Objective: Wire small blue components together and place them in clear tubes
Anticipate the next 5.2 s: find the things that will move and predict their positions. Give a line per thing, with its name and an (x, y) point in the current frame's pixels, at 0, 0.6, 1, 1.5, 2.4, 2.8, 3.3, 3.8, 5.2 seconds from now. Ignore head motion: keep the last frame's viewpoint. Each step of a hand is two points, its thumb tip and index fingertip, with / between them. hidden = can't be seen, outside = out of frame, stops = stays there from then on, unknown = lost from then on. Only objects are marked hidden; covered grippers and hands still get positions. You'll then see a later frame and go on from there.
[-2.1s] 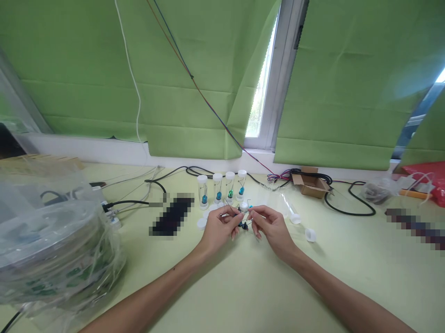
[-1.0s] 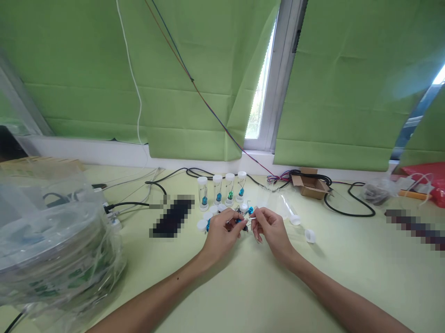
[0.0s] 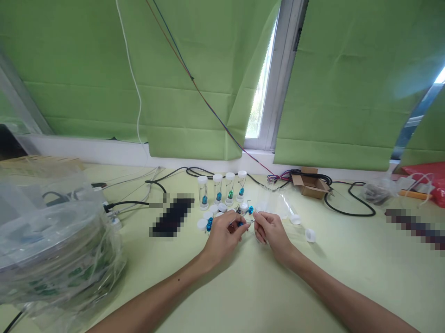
thin short wire piece: (252, 221) (251, 223) (251, 223) (251, 222) (245, 238) stops
left hand: (249, 224)/(245, 228) (250, 226)/(245, 231) (250, 226)/(246, 233) (249, 225)/(247, 230) (241, 210)/(238, 218) (240, 209)/(236, 218) (242, 210)/(239, 215) (242, 212)/(238, 213) (241, 208)/(237, 216)
right hand: (252, 211)/(258, 229) (251, 214)/(258, 230) (251, 215)/(259, 229) (252, 210)/(256, 229) (249, 227)/(252, 236) (251, 226)/(249, 226) (248, 228)/(244, 225) (247, 231)/(242, 231) (248, 224)/(244, 224)

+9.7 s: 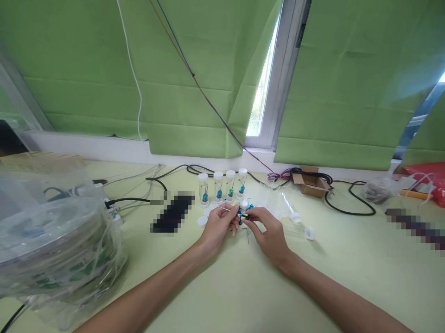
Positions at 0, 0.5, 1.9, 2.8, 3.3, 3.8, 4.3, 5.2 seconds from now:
right hand: (249, 219)/(245, 217) (249, 218)/(246, 217) (249, 217)/(247, 223) (249, 217)/(247, 215) (252, 212)/(251, 228) (248, 217)/(246, 218) (249, 214)/(246, 215) (251, 213)/(250, 231)

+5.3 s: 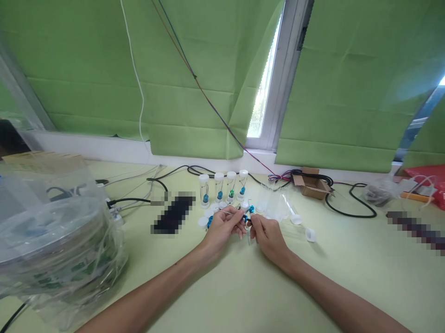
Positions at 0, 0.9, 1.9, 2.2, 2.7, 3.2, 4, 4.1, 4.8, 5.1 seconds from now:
right hand: (253, 215)/(252, 234) (250, 218)/(248, 230) (249, 219)/(247, 226) (251, 217)/(249, 231) (249, 219)/(246, 225) (247, 220)/(252, 237) (249, 219)/(249, 232) (250, 219)/(252, 236) (246, 222)/(245, 218) (248, 222)/(247, 231)

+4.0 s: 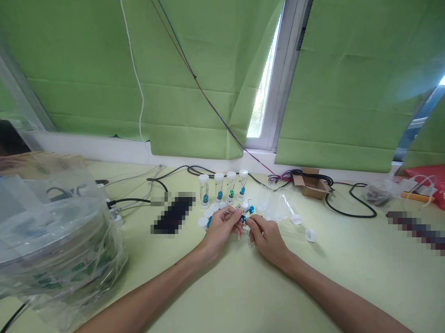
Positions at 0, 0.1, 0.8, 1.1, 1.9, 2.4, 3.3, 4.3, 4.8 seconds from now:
right hand: (249, 219)/(249, 232) (250, 219)/(251, 236) (246, 222)/(245, 218) (248, 222)/(247, 231) (248, 222)/(245, 218) (250, 218)/(249, 235) (249, 219)/(246, 227) (249, 220)/(249, 234) (248, 219)/(246, 220)

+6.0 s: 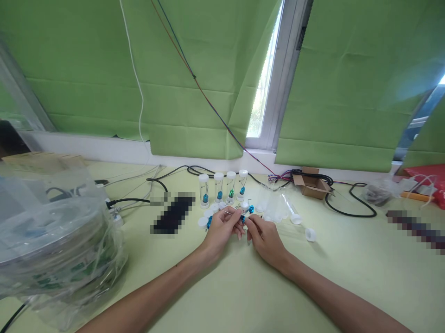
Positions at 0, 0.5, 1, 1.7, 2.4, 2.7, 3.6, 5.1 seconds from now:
right hand: (247, 220)/(247, 232) (245, 223)/(243, 219) (250, 218)/(251, 237) (248, 219)/(249, 234) (246, 223)/(243, 224) (249, 219)/(248, 234) (244, 223)/(244, 218) (245, 221)/(246, 219)

